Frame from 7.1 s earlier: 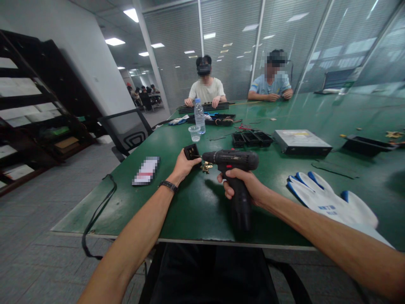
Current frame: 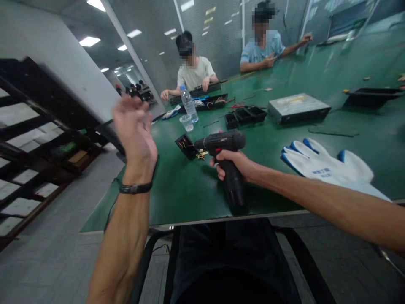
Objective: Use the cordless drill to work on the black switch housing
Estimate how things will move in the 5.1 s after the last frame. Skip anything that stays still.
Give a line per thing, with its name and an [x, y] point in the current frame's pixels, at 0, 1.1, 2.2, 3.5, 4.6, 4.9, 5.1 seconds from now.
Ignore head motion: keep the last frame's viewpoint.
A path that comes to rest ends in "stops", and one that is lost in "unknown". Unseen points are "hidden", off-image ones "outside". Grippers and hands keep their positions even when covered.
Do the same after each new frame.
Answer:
black cordless drill: [228, 158] [224, 158] [223, 158] [222, 152] stops

